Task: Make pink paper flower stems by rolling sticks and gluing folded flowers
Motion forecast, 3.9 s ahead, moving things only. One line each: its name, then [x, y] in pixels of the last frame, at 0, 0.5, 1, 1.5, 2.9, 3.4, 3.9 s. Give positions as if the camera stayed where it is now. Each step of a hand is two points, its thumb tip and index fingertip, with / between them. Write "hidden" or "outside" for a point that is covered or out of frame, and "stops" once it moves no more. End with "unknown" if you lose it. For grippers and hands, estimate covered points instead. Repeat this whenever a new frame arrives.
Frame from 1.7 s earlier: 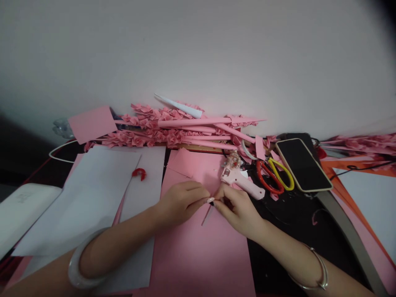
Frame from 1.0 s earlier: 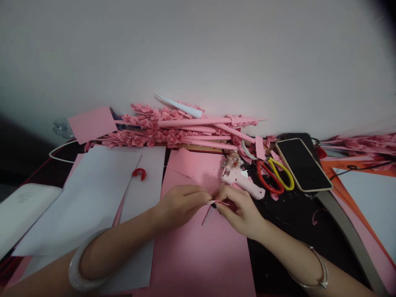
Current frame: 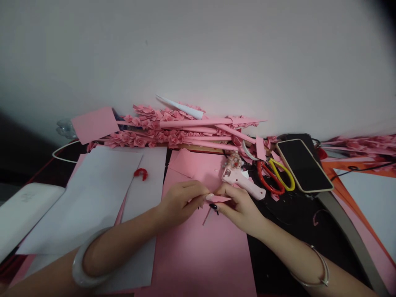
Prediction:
small folded pink paper square: [217, 198] [218, 195] [211, 186] [207, 176] [208, 178] [208, 179] [209, 188]
left hand: [207, 195]/[208, 203] [210, 203]/[209, 210] [207, 189]/[208, 191] [207, 179]/[201, 184] [211, 183]/[208, 181] [212, 185]/[211, 181] [215, 195]/[217, 188]
right hand: [214, 201]/[216, 206] [222, 191]/[227, 203] [226, 186]/[218, 179] [226, 189]/[221, 168] [226, 189]/[223, 166] [225, 189]/[221, 177] [225, 189]/[217, 183]

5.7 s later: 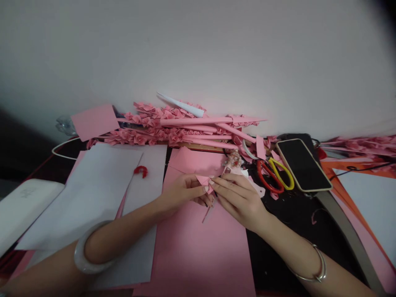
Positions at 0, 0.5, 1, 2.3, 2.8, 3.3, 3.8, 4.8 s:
small folded pink paper square: [206, 183] [206, 183] [205, 184] [207, 182] [213, 190] [215, 193] [215, 197] [220, 195]
left hand: [213, 189]/[213, 192] [213, 190]/[215, 193] [212, 188]/[212, 194] [214, 191]/[216, 190] [217, 199]/[215, 185] [219, 205]/[219, 188] [219, 210]/[222, 189] [215, 194]/[215, 193]
right hand: [219, 195]/[210, 186] [220, 196]/[211, 187] [218, 195]/[209, 189] [233, 190]/[222, 180] [218, 192]/[219, 202] [216, 199]/[221, 212] [215, 196]/[225, 212] [218, 197]/[231, 209]

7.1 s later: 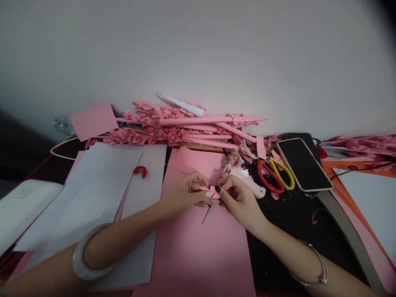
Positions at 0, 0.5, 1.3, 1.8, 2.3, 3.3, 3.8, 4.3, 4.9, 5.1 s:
small folded pink paper square: [212, 192] [212, 192] [214, 196] [214, 197] [212, 197] [210, 191] [213, 200] [214, 201] [216, 204] [217, 204]
left hand: [215, 193]/[207, 189] [216, 195]/[206, 188] [216, 200]/[207, 193] [216, 200]/[208, 192] [216, 201]/[211, 190] [212, 194]/[212, 193] [211, 194]/[211, 194] [209, 193]/[207, 202] [208, 197]/[212, 205] [208, 199]/[211, 208]
right hand: [217, 188]/[225, 194] [217, 188]/[225, 194] [218, 185]/[227, 203] [217, 190]/[227, 204] [217, 192]/[226, 205] [218, 189]/[221, 193] [216, 191]/[220, 200] [217, 191]/[220, 200] [216, 196]/[223, 205] [216, 196]/[224, 207]

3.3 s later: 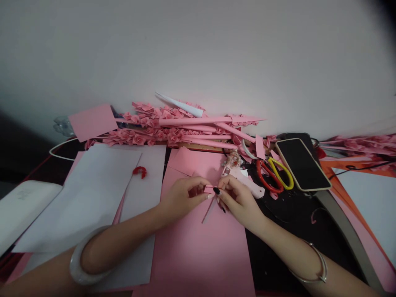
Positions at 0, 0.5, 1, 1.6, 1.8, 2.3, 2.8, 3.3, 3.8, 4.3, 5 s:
small folded pink paper square: [210, 191] [213, 200] [214, 201] [216, 204] [216, 204] [219, 205] [214, 188] [213, 188] [214, 189] [209, 188] [208, 188]
left hand: [211, 194]/[211, 193] [211, 194]/[211, 195] [208, 193]/[206, 202] [207, 197]/[212, 205] [208, 199]/[210, 208] [212, 200]/[214, 205] [210, 189]/[213, 190] [211, 188]/[208, 189] [215, 192]/[218, 192] [212, 186]/[213, 189] [212, 191]/[213, 189]
right hand: [218, 189]/[220, 193] [216, 191]/[219, 200] [216, 191]/[219, 200] [215, 196]/[222, 205] [215, 196]/[223, 207] [217, 191]/[229, 204] [219, 189]/[222, 200] [220, 187]/[219, 183] [221, 187]/[220, 188] [222, 194]/[209, 187] [224, 199]/[209, 189]

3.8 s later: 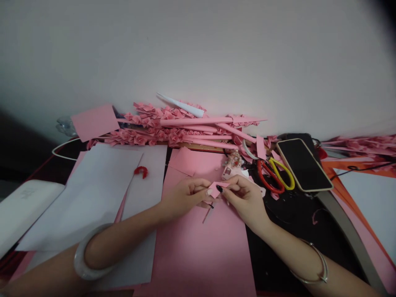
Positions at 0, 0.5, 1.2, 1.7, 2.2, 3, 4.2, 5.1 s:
small folded pink paper square: [215, 189] [209, 188] [209, 188] [211, 190] [212, 199] [212, 185] stops
left hand: [216, 192]/[219, 192] [213, 186]/[214, 189] [213, 192]/[214, 189] [215, 197]/[214, 188] [218, 207]/[215, 193] [210, 187]/[205, 185] [210, 190]/[211, 189] [210, 190]/[213, 191]
right hand: [222, 188]/[221, 188] [222, 195]/[210, 187] [225, 199]/[210, 189] [230, 193]/[222, 188] [214, 197]/[218, 213] [219, 187]/[221, 193] [219, 187]/[216, 189] [217, 192]/[214, 186]

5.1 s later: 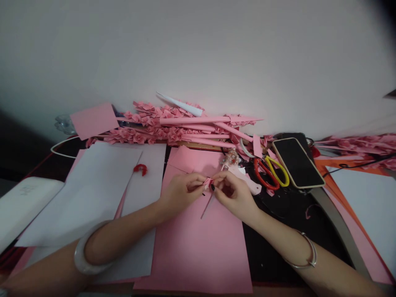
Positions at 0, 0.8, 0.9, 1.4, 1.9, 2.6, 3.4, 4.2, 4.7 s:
small folded pink paper square: [208, 183] [208, 183] [208, 183] [208, 183] [210, 183] [209, 186] [206, 183] [208, 186] [211, 196]
left hand: [208, 186]/[211, 187] [205, 186]/[207, 188] [205, 187]/[208, 187] [204, 187]/[207, 188] [207, 187]/[207, 189] [213, 187]/[216, 188] [209, 179]/[211, 179] [211, 187]/[213, 180] [215, 195]/[213, 185]
right hand: [215, 188]/[212, 182] [215, 191]/[212, 181] [215, 191]/[212, 181] [216, 190]/[211, 181] [219, 187]/[212, 180] [219, 185]/[211, 184] [217, 195]/[206, 178] [222, 186]/[214, 180] [213, 191]/[221, 206]

